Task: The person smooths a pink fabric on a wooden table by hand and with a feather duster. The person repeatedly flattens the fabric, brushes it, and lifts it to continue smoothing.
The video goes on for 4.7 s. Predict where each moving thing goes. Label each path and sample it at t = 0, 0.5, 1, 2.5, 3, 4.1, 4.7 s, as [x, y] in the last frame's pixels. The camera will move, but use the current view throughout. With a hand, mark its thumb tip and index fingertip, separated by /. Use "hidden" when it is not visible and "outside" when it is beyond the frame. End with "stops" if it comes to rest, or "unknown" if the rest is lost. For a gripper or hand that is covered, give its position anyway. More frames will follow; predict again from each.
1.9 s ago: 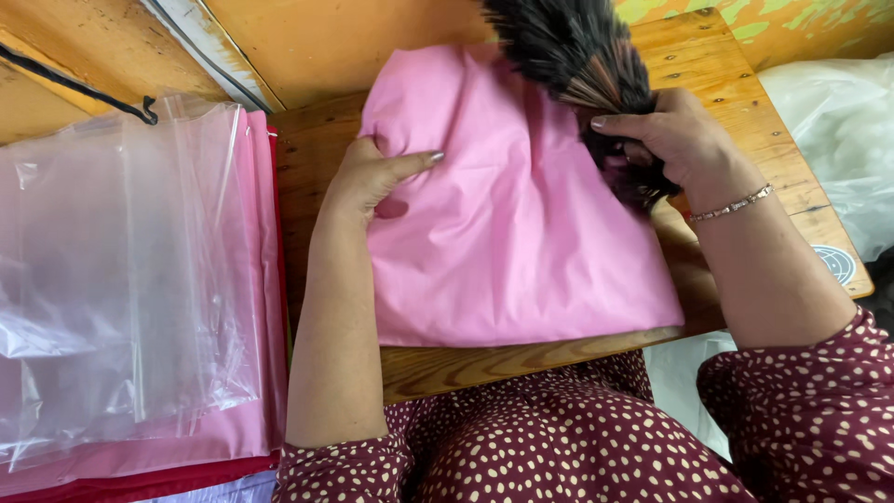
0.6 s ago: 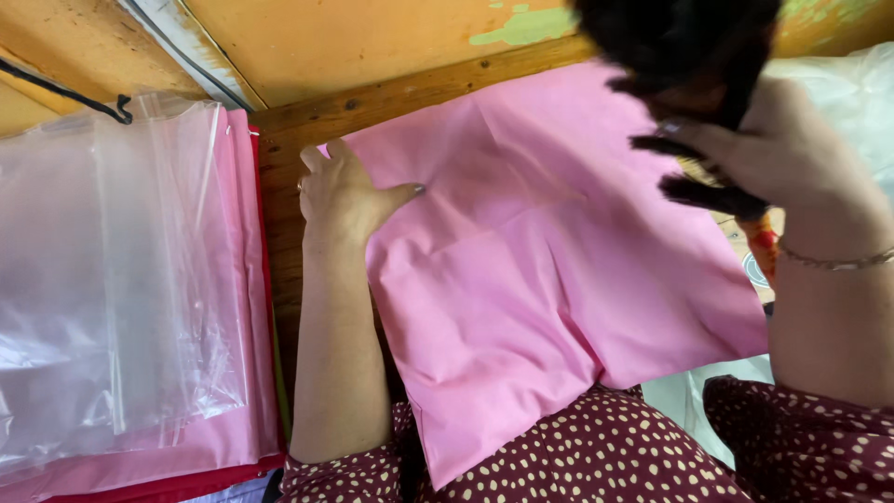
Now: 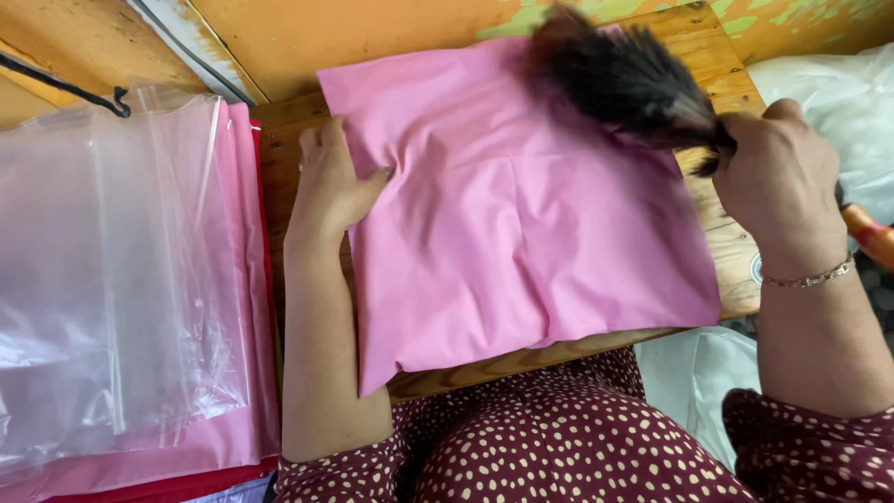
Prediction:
pink fabric cushion: [517, 203] [505, 211] [496, 200] [509, 202] [490, 199] [496, 212] [494, 211]
black feather duster with orange handle: [684, 123] [645, 130] [564, 310] [703, 112] [567, 223] [648, 143] [675, 166]
left hand: [391, 169]/[341, 122] [367, 200]/[360, 130] [352, 162]/[353, 140] [560, 275]/[509, 189] [541, 319]/[464, 203] [416, 202]/[403, 162] [493, 229]/[438, 164]
right hand: [732, 148]/[720, 138] [665, 135]/[635, 99] [630, 319]/[580, 302] [729, 126]/[701, 92] [586, 240]/[557, 211] [692, 164]/[667, 122] [708, 182]/[695, 144]

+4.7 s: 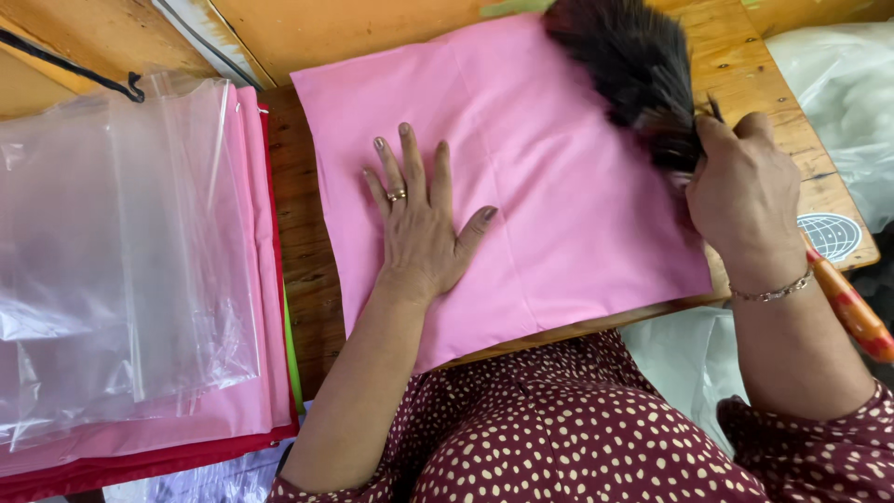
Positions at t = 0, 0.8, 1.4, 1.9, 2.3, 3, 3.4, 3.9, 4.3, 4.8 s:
pink fabric cushion: [496, 189] [496, 181] [494, 182] [486, 207] stops
black feather duster with orange handle: [677, 142] [716, 110] [707, 130] stops
left hand: [494, 207]/[440, 143] [505, 208]/[446, 150] [511, 230]/[466, 178] [487, 118]/[466, 82] [477, 120]/[471, 81] [472, 134]/[468, 93] [476, 134]/[469, 94] [471, 129]/[460, 94] [440, 92]/[400, 61] [440, 97]/[396, 65]
right hand: [711, 158]/[698, 121] [739, 134]/[732, 119] [518, 243]/[550, 168] [512, 79]/[517, 70] [484, 114]/[483, 87] [546, 80]/[557, 52] [533, 78]/[547, 40] [493, 107]/[493, 69] [503, 103]/[513, 60] [501, 103]/[511, 59]

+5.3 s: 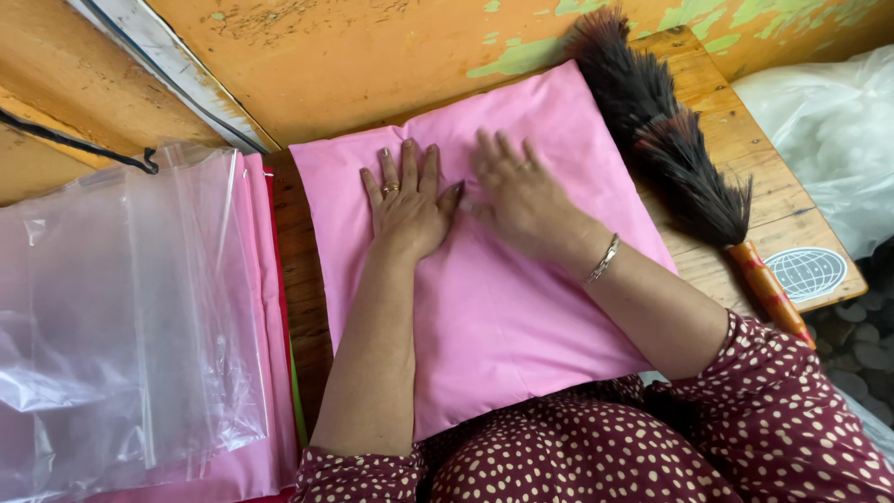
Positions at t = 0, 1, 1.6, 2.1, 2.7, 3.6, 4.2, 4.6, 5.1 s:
pink fabric cushion: [482, 251] [481, 245] [483, 247] [507, 248] [469, 164] [466, 165] [467, 169] stops
left hand: [458, 186]/[431, 149] [459, 183]/[429, 147] [451, 180]/[402, 140] [379, 194]/[360, 180] [451, 161]/[401, 105] [488, 219]/[459, 201] [506, 229]/[473, 208] [492, 215]/[464, 203] [556, 250]/[547, 205]
right hand: [476, 208]/[476, 156] [504, 236]/[536, 172] [517, 265]/[543, 190] [570, 175]/[587, 158] [492, 203]/[509, 141] [489, 275]/[486, 220] [552, 228]/[576, 188] [561, 248]/[592, 199] [555, 285]/[575, 238]

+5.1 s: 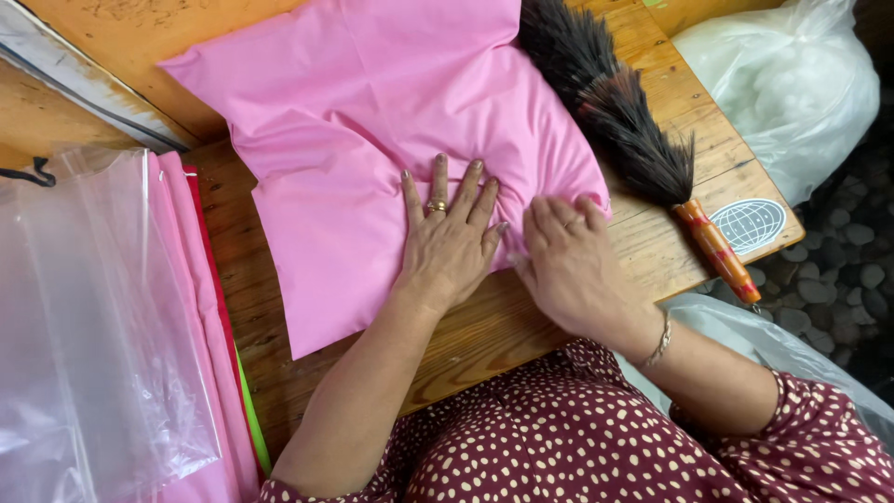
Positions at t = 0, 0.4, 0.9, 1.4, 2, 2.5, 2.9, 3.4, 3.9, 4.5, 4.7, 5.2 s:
pink fabric cushion: [402, 154] [400, 157] [403, 159] [404, 158] [404, 156] [404, 151] [400, 148] [404, 148] [402, 148] [426, 188] [455, 255] [455, 258]
left hand: [506, 225]/[494, 179] [498, 230]/[496, 182] [498, 233]/[495, 182] [507, 229]/[499, 179] [490, 210]/[461, 160] [444, 181]/[423, 173] [449, 184]/[392, 143] [438, 190]/[367, 129] [424, 173]/[377, 136] [419, 253]/[417, 240] [501, 318]/[467, 307] [437, 195]/[417, 151]
right hand: [509, 260]/[525, 210] [522, 266]/[539, 221] [528, 270]/[558, 217] [548, 238]/[583, 198] [480, 266]/[467, 208] [448, 156]/[440, 115] [440, 121]/[456, 84] [419, 151]/[429, 105] [405, 212]/[392, 154] [494, 174]/[501, 172] [529, 220]/[532, 219] [479, 211]/[480, 154]

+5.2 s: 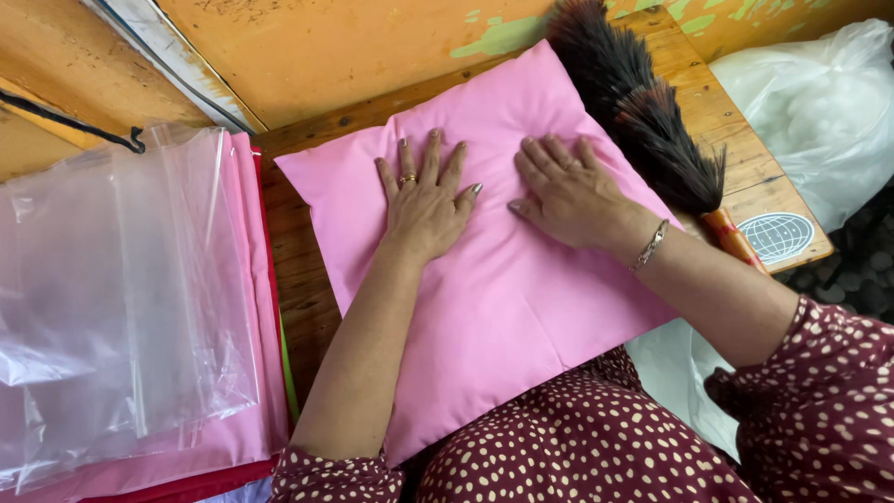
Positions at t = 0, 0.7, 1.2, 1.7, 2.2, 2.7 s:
left hand: [475, 187]/[460, 147] [463, 188]/[434, 131] [420, 160]/[389, 127] [441, 169]/[421, 137] stops
right hand: [513, 205]/[518, 154] [408, 176]/[410, 141] [469, 113]/[506, 74] [497, 119]/[525, 81] [482, 122]/[497, 86] [415, 165]/[418, 130]

